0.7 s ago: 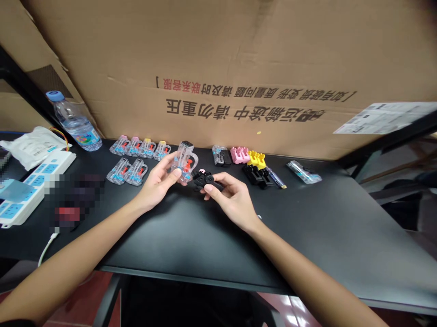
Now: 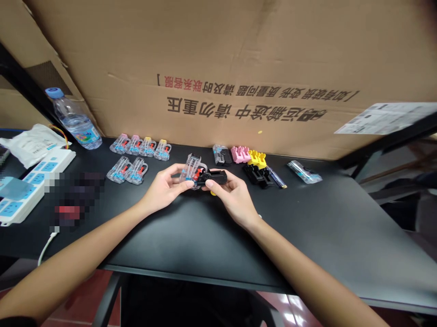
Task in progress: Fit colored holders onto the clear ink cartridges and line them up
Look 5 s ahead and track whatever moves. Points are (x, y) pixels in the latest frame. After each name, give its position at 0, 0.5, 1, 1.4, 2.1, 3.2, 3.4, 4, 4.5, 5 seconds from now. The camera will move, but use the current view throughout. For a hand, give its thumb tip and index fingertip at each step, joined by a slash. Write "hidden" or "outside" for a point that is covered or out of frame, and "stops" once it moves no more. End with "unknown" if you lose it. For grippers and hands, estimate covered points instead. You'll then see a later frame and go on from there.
black cartridge holder: (213, 178) (210, 182) (210, 182) (210, 182) (202, 168) (211, 166) (203, 177) (215, 168) (216, 170) (203, 176)
left hand: (195, 183)/(193, 171) (196, 183)/(194, 169) (198, 185)/(195, 166) (198, 187)/(195, 170) (193, 176)/(179, 176) (190, 173)/(175, 179) (198, 187)/(180, 190) (187, 173)/(173, 177) (190, 178)/(180, 177) (195, 188)/(183, 186)
right hand: (205, 181)/(205, 173) (201, 185)/(201, 177) (200, 184)/(201, 178) (200, 187)/(200, 176) (207, 183)/(206, 164) (216, 170)/(226, 175) (201, 184)/(215, 185) (225, 166)/(232, 172) (224, 167)/(231, 172) (207, 178)/(220, 183)

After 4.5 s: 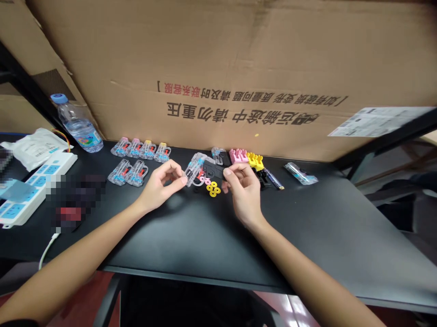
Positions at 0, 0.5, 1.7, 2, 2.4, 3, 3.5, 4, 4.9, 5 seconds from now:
clear ink cartridge: (195, 168) (191, 170) (192, 170) (208, 163) (203, 160) (199, 155) stops
black cartridge holder: (214, 172) (202, 178) (201, 174) (217, 166) (211, 163) (206, 158) stops
clear ink cartridge: (137, 173) (137, 173) (137, 173) (137, 173) (137, 173) hidden hidden (167, 179) (167, 167) (167, 167)
black cartridge holder: (250, 176) (250, 176) (250, 176) (250, 176) (250, 176) (250, 176) (252, 173) (255, 171) (181, 180) (181, 180)
left hand: (189, 180)/(179, 179) (194, 189)/(183, 188) (191, 178)/(185, 186) (193, 183)/(192, 182) (193, 186)/(192, 190) (157, 161)/(155, 166) (174, 175)/(166, 181) (177, 177)/(172, 183) (182, 190)/(186, 170) (182, 190)/(186, 170)
right hand: (222, 169)/(228, 173) (206, 180)/(218, 185) (204, 179)/(210, 180) (220, 165)/(227, 172) (216, 168)/(215, 169) (215, 171)/(210, 167) (226, 166)/(220, 160) (248, 169)/(249, 173) (198, 189)/(192, 186) (196, 193)/(190, 189)

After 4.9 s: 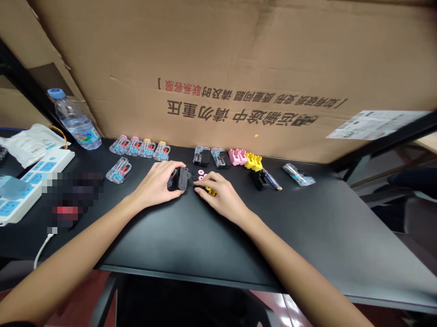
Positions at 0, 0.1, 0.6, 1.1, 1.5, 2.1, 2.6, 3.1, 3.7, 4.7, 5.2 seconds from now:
black cartridge holder: (180, 179) (180, 179) (184, 183) (186, 183) (189, 188) (190, 191) (189, 190) (191, 184) (186, 181) (188, 182) (189, 184)
left hand: (181, 189)/(185, 169) (181, 189)/(185, 169) (183, 193)/(189, 174) (188, 197)/(190, 174) (188, 197)/(195, 178) (189, 198)/(198, 180) (196, 200)/(194, 182) (192, 194)/(194, 171) (194, 194)/(187, 169) (190, 192)/(193, 169) (193, 197)/(196, 171)
right hand: (196, 188)/(191, 185) (194, 192)/(189, 189) (197, 183)/(193, 182) (198, 188)/(197, 186) (199, 188)/(198, 185) (197, 189)/(203, 180) (197, 193)/(191, 183) (198, 186)/(190, 183) (198, 188)/(195, 185) (197, 185)/(195, 181) (196, 185)/(196, 182)

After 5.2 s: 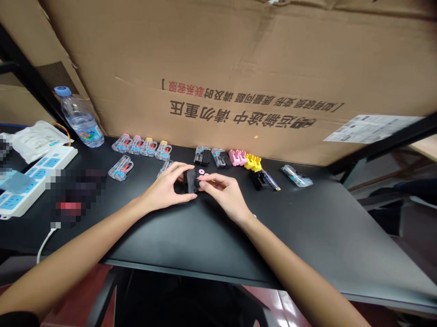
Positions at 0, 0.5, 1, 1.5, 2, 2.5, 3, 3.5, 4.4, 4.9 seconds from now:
clear ink cartridge: (165, 167) (165, 167) (165, 167) (165, 167) (165, 167) (165, 167) (165, 167) (165, 167) (179, 169) (189, 172)
black cartridge holder: (191, 182) (190, 181) (191, 182) (191, 184) (190, 184) (191, 185) (190, 185) (201, 186) (208, 179) (207, 181)
left hand: (194, 195)/(198, 169) (193, 193)/(198, 168) (195, 194)/(199, 169) (193, 195)/(201, 172) (191, 194)/(196, 172) (193, 196)/(199, 173) (190, 192)/(199, 169) (193, 203)/(203, 166) (187, 176)/(181, 177) (197, 186)/(194, 182)
right hand: (198, 183)/(197, 180) (196, 184)/(195, 183) (196, 183)/(197, 180) (195, 185)/(194, 184) (193, 189)/(191, 186) (194, 189)/(194, 188) (198, 183)/(197, 187) (200, 185)/(190, 181) (203, 181)/(204, 171) (202, 181)/(202, 170)

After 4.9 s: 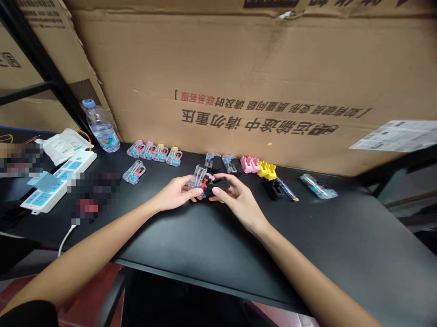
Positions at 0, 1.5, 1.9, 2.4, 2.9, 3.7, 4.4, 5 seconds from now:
clear ink cartridge: (199, 178) (199, 183) (203, 178) (205, 178) (208, 181) (203, 170) (190, 165) (190, 170)
black cartridge holder: (217, 188) (215, 192) (218, 186) (219, 186) (220, 186) (220, 174) (193, 177) (194, 177)
left hand: (206, 192)/(203, 188) (207, 199)/(203, 194) (207, 191)/(206, 187) (207, 193)/(208, 186) (204, 189)/(208, 177) (194, 174)/(192, 149) (187, 174)/(194, 170) (189, 178)/(191, 167)
right hand: (212, 187)/(212, 177) (208, 193)/(208, 184) (212, 185)/(211, 180) (214, 185)/(212, 178) (215, 184)/(214, 171) (229, 174)/(234, 164) (229, 176)/(229, 168) (218, 183)/(216, 171)

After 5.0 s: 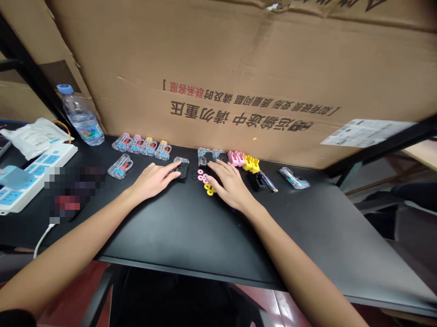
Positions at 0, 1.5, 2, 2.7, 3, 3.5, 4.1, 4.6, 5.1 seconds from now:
clear ink cartridge: (179, 163) (188, 156) stops
black cartridge holder: (183, 171) (195, 159) stops
clear ink cartridge: (121, 166) (121, 166) (139, 181) hidden hidden hidden hidden hidden hidden
black cartridge holder: (257, 181) (257, 181) (257, 180) (206, 184) (188, 185) (186, 186) (184, 187) (184, 183) (179, 186)
left hand: (178, 172)/(180, 161) (157, 161)/(153, 147) (154, 164)/(148, 169) (192, 196)/(193, 170) (188, 198)/(193, 176) unknown
right hand: (207, 176)/(205, 164) (206, 173)/(202, 160) (257, 168)/(254, 168) (208, 172)/(207, 174) (197, 174)/(194, 176) (193, 190)/(192, 192) (191, 183)/(191, 181) (192, 181)/(195, 177) (194, 184)/(188, 180)

